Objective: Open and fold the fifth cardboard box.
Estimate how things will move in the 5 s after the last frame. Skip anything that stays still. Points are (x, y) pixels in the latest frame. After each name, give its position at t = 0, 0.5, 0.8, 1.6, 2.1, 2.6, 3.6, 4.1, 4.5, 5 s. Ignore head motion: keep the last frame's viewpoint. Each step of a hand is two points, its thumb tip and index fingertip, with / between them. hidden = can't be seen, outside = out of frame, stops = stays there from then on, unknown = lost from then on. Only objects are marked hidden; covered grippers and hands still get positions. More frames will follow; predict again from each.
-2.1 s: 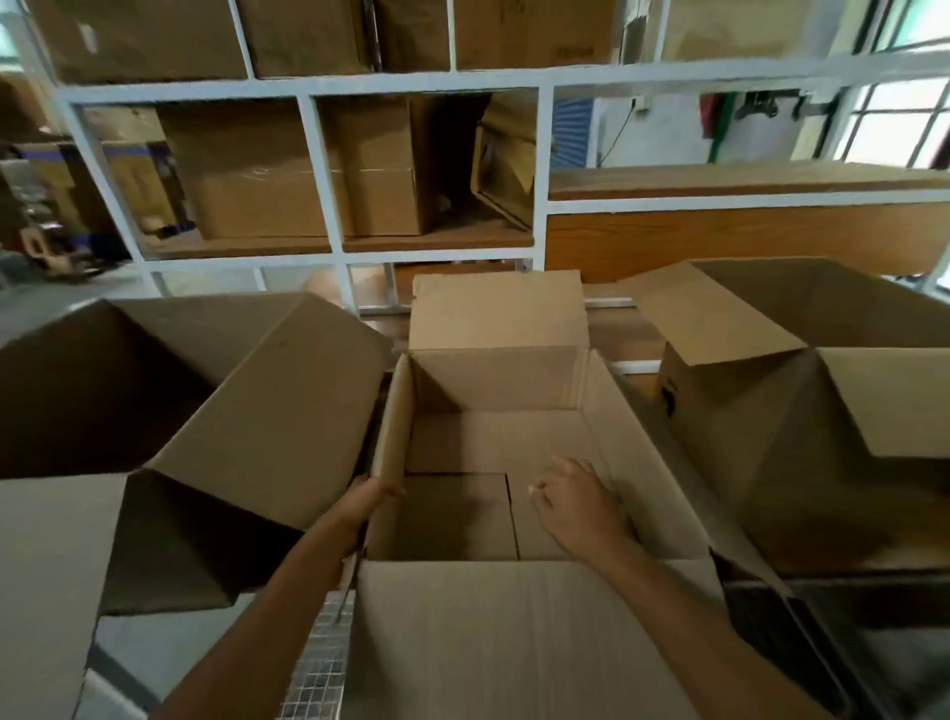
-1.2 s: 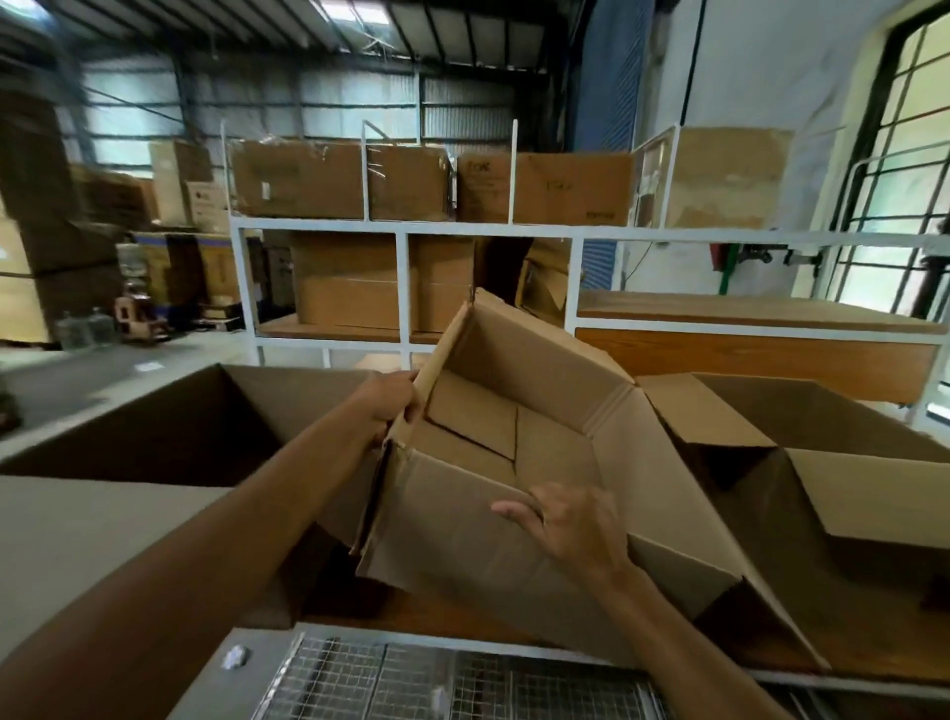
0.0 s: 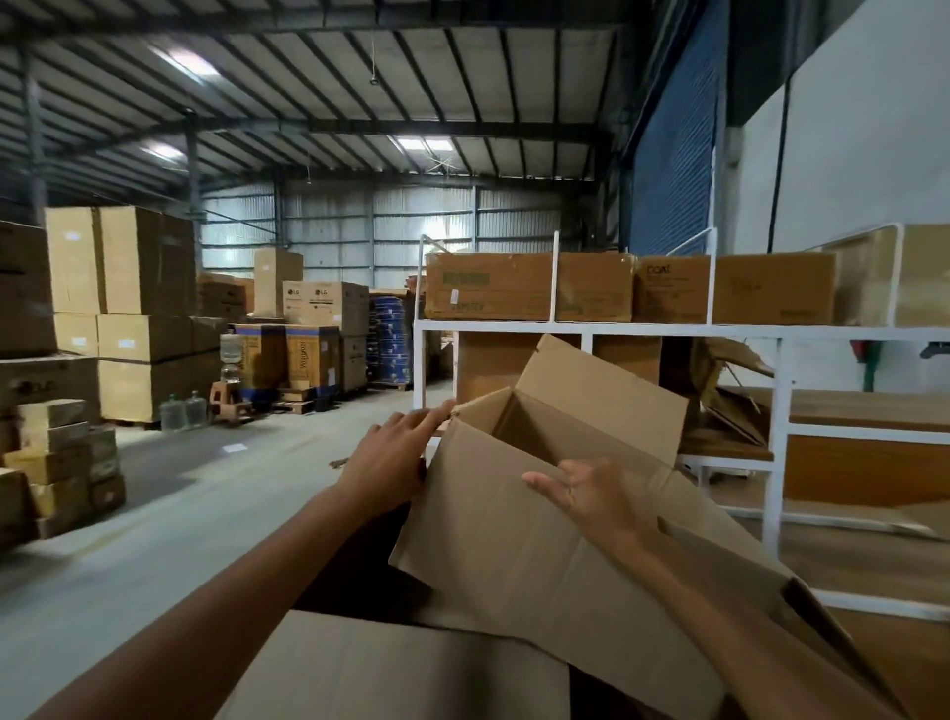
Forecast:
wide open cardboard box: (572, 520) (518, 501) (444, 497) (358, 520) (374, 574) (365, 583) hidden hidden hidden (437, 554)
left hand: (430, 463)/(453, 393) (376, 414)/(380, 437) (356, 411)/(364, 436) (265, 468)/(271, 476) (269, 538)/(276, 539) (286, 526)/(252, 476) unknown
right hand: (526, 468)/(557, 497) (454, 446)/(497, 464) (385, 453)/(437, 469) (323, 527)/(347, 503) (386, 588)/(413, 623) (394, 594)/(420, 622) unknown

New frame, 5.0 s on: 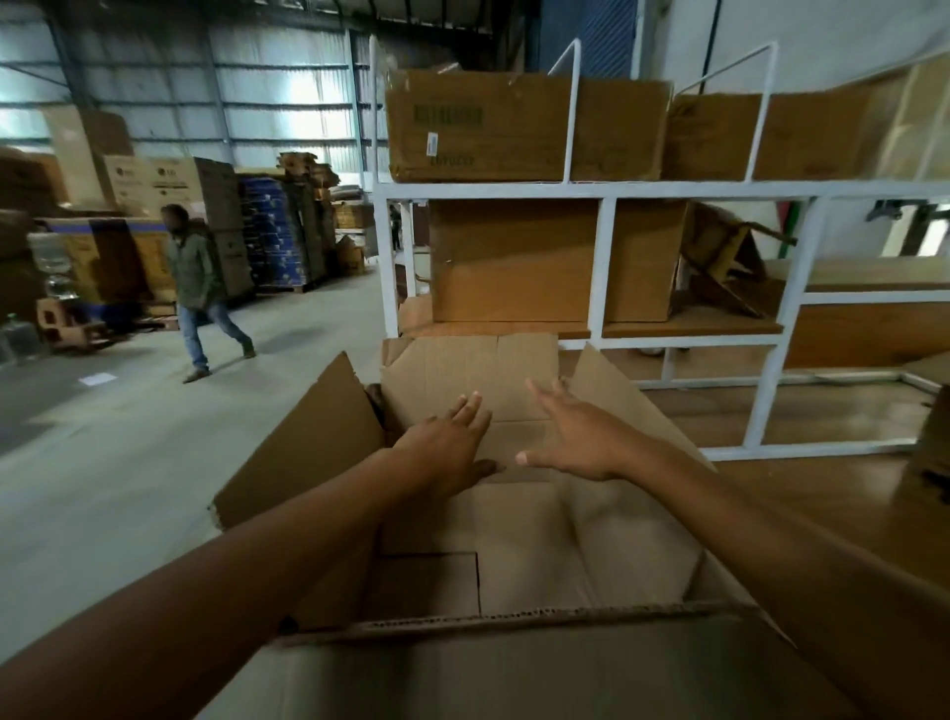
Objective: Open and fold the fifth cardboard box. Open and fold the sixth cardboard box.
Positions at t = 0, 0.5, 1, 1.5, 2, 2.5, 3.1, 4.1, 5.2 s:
deep medium cardboard box: (929, 460) (929, 460) (929, 460) (929, 460) (929, 460) outside outside outside (499, 212)
left hand: (499, 460)/(490, 398) (633, 472)/(603, 347) outside outside outside outside outside outside (371, 292)/(422, 232)
right hand: (514, 457)/(525, 372) (667, 479)/(739, 361) outside outside outside outside outside outside (756, 194)/(730, 248)

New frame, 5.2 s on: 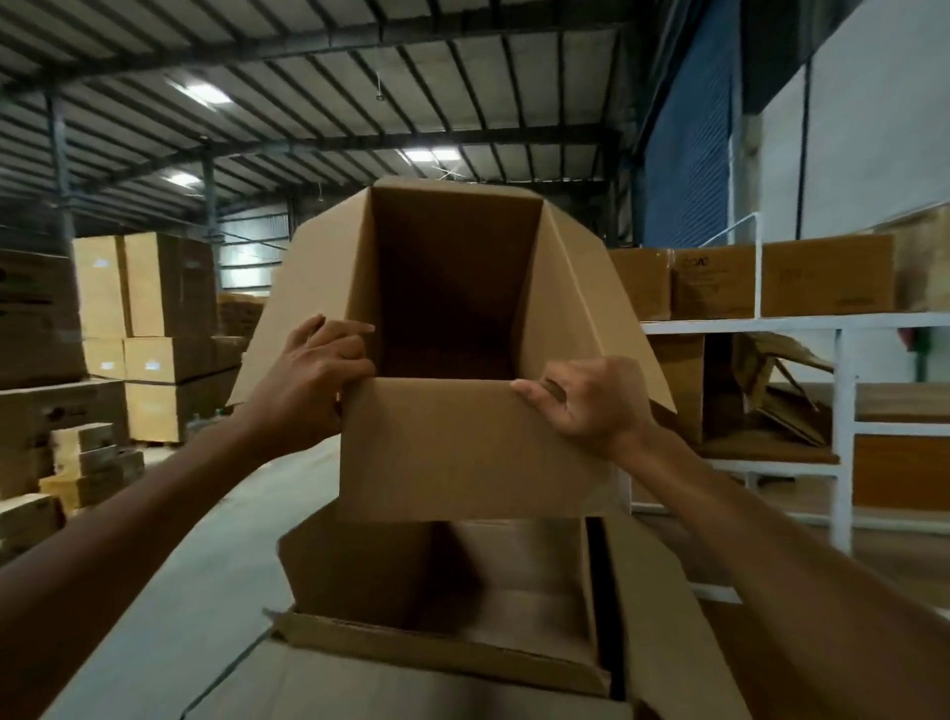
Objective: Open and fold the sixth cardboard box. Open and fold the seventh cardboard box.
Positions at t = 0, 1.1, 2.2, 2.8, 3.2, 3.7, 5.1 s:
deep medium cardboard box: (460, 364) (485, 546) (487, 558) (484, 557) (477, 563) stops
left hand: (349, 413)/(371, 386) (380, 541)/(403, 535) (391, 535)/(410, 535) (447, 543)/(438, 560) (467, 540)/(458, 479) (759, 580)/(715, 491) outside
right hand: (521, 371)/(548, 395) (490, 553)/(510, 580) (469, 547)/(488, 588) (463, 564)/(474, 575) (501, 568)/(519, 493) (883, 593)/(903, 500) outside

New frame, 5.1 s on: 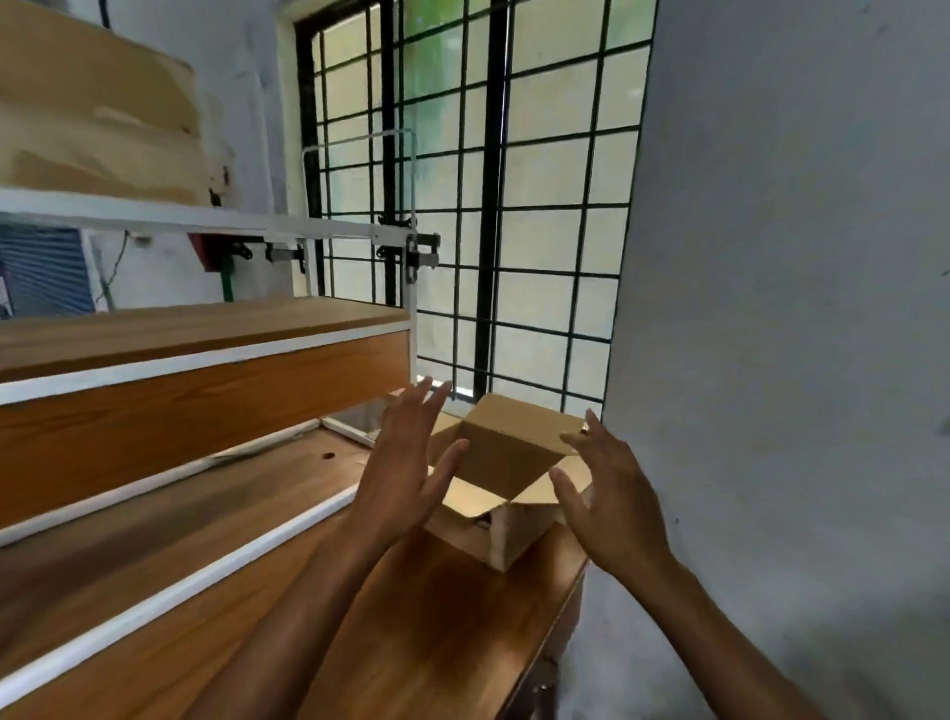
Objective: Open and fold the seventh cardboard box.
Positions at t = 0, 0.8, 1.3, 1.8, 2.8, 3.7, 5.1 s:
small shallow cardboard box: (502, 482) (502, 482) (490, 481) (481, 498) hidden hidden hidden
left hand: (469, 438)/(448, 379) (486, 466)/(464, 464) (466, 485)/(431, 486) (488, 506)/(475, 523) unknown
right hand: (548, 471)/(559, 434) (544, 456)/(537, 442) (534, 468)/(537, 487) (528, 486)/(532, 507) outside unknown

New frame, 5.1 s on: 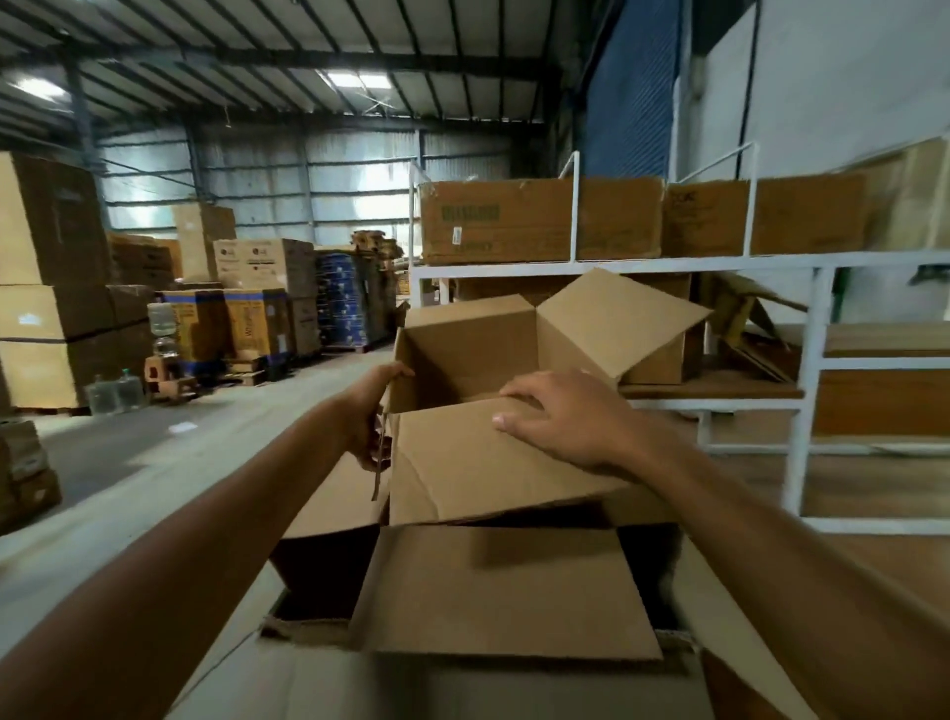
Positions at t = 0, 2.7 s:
small shallow cardboard box: (505, 401) (490, 482)
left hand: (421, 375)/(403, 421) (473, 498)/(468, 496)
right hand: (490, 414)/(491, 397) (506, 535)/(525, 517)

